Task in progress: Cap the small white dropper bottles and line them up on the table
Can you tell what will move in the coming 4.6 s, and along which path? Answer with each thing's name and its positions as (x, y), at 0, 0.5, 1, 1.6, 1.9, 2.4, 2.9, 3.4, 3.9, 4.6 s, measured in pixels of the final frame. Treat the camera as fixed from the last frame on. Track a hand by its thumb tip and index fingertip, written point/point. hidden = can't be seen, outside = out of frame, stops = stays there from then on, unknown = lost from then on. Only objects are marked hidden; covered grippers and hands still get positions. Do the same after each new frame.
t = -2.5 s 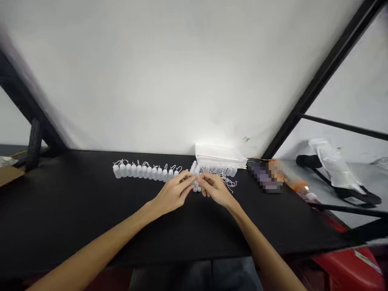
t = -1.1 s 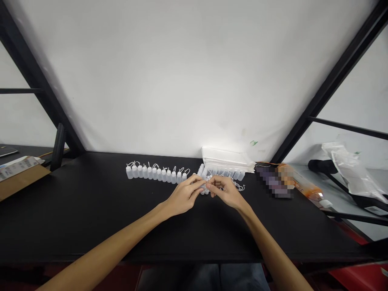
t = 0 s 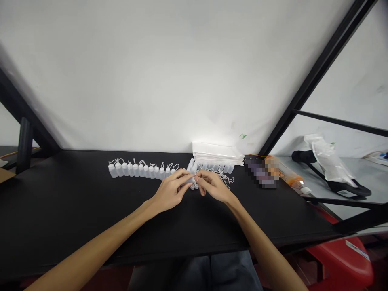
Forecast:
small white dropper bottle with cap: (190, 179) (190, 180) (192, 183) (185, 179) (182, 177) (186, 174) (187, 177) stops
left hand: (191, 183)/(198, 178) (190, 183)/(198, 177) (193, 184)/(200, 179) (188, 181)/(192, 180) (183, 175)/(188, 177) (189, 172)/(194, 171) (193, 176)/(197, 179) stops
right hand: (195, 178)/(196, 184) (194, 177)/(195, 185) (206, 164)/(203, 165) (193, 178)/(189, 173) (192, 180)/(189, 179) (200, 170)/(198, 172) (199, 172)/(197, 176) (198, 173)/(198, 178) (196, 176)/(196, 181) (201, 172)/(198, 176)

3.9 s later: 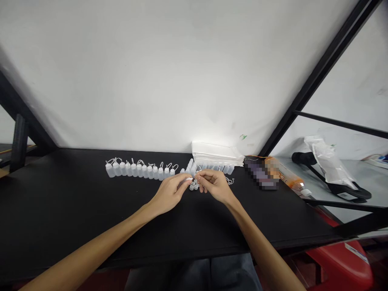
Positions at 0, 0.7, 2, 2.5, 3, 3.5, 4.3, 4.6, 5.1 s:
small white dropper bottle with cap: (186, 181) (186, 180) (186, 183) (187, 183) (135, 181) (168, 186) (168, 181) stops
left hand: (191, 181)/(196, 182) (192, 180)/(197, 180) (191, 182)/(194, 187) (191, 183)/(200, 177) (149, 180)/(146, 175) (173, 185)/(171, 180) (171, 183)/(166, 184) (168, 184)/(165, 186) (171, 184)/(163, 188)
right hand: (195, 177)/(195, 182) (200, 173)/(197, 177) (193, 182)/(192, 187) (198, 177)/(196, 182) (214, 162)/(211, 171) (212, 165)/(211, 172) (208, 168)/(207, 175) (206, 170)/(207, 178) (185, 170)/(184, 166)

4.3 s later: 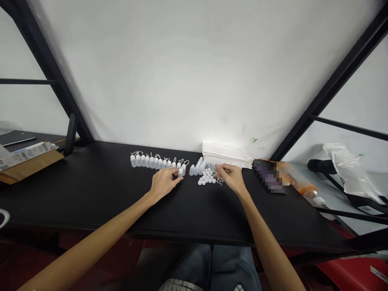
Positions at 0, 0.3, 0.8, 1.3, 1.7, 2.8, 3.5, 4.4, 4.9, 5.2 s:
small white dropper bottle: (192, 170) (192, 170) (191, 170) (192, 173) (197, 180) (194, 186) (195, 187) (198, 182) stops
white string loop: hidden hidden hidden hidden hidden (226, 174) (231, 168) (204, 178) stops
left hand: (182, 177)/(178, 177) (180, 177)/(177, 179) (182, 177)/(175, 180) (188, 180)/(182, 182) (202, 183)/(196, 186) (199, 188)/(197, 191) (200, 189)/(198, 191) (200, 185)/(204, 178) stops
right hand: (216, 166)/(215, 173) (214, 167)/(214, 175) (195, 166)/(194, 162) (193, 170)/(195, 170) (202, 172)/(202, 175) (225, 172)/(227, 175) (232, 163)/(233, 165) (204, 180)/(203, 181) (204, 182)/(205, 181) (204, 185)/(203, 182)

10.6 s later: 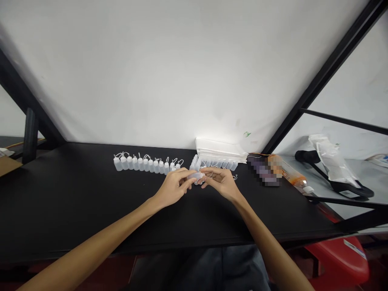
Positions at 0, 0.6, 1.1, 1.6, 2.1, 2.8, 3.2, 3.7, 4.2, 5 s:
small white dropper bottle: (195, 176) (195, 177) (196, 178) (196, 180) (194, 180) (188, 170) (194, 178) (189, 171) stops
white string loop: (202, 175) (201, 176) (201, 176) (202, 176) (202, 176) (196, 175) (202, 176) (195, 176) (194, 171) hidden
small white bottle cap: hidden hidden hidden hidden hidden hidden hidden hidden (203, 170) (196, 181)
left hand: (196, 177)/(201, 174) (194, 179)/(201, 173) (192, 180)/(202, 175) (190, 181)/(202, 177) (199, 183)/(199, 183) (193, 170)/(192, 174) (197, 182)/(196, 176) (195, 173)/(194, 174) (194, 170)/(191, 174) (193, 171)/(188, 179)
right hand: (202, 178)/(198, 172) (201, 179)/(197, 177) (202, 179)/(199, 178) (203, 180)/(199, 178) (207, 172)/(204, 176) (199, 179)/(197, 180) (198, 182)/(198, 184) (195, 183)/(193, 191) (204, 170)/(201, 174) (198, 178)/(198, 180)

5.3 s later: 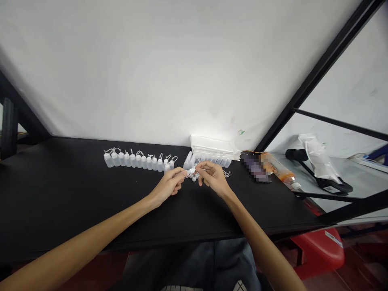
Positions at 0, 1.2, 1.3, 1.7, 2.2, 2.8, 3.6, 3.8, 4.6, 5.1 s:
left hand: (189, 171)/(187, 179) (188, 176)/(189, 175) (188, 176)/(189, 175) (188, 178)/(191, 175) stops
right hand: (196, 168)/(196, 170) (193, 172)/(192, 173) (193, 174)/(191, 174) (193, 171)/(195, 184) (191, 173)/(195, 182) (194, 169)/(197, 184) (193, 176)/(193, 178) (193, 172)/(194, 182) (193, 172)/(194, 179) (193, 172)/(197, 181)

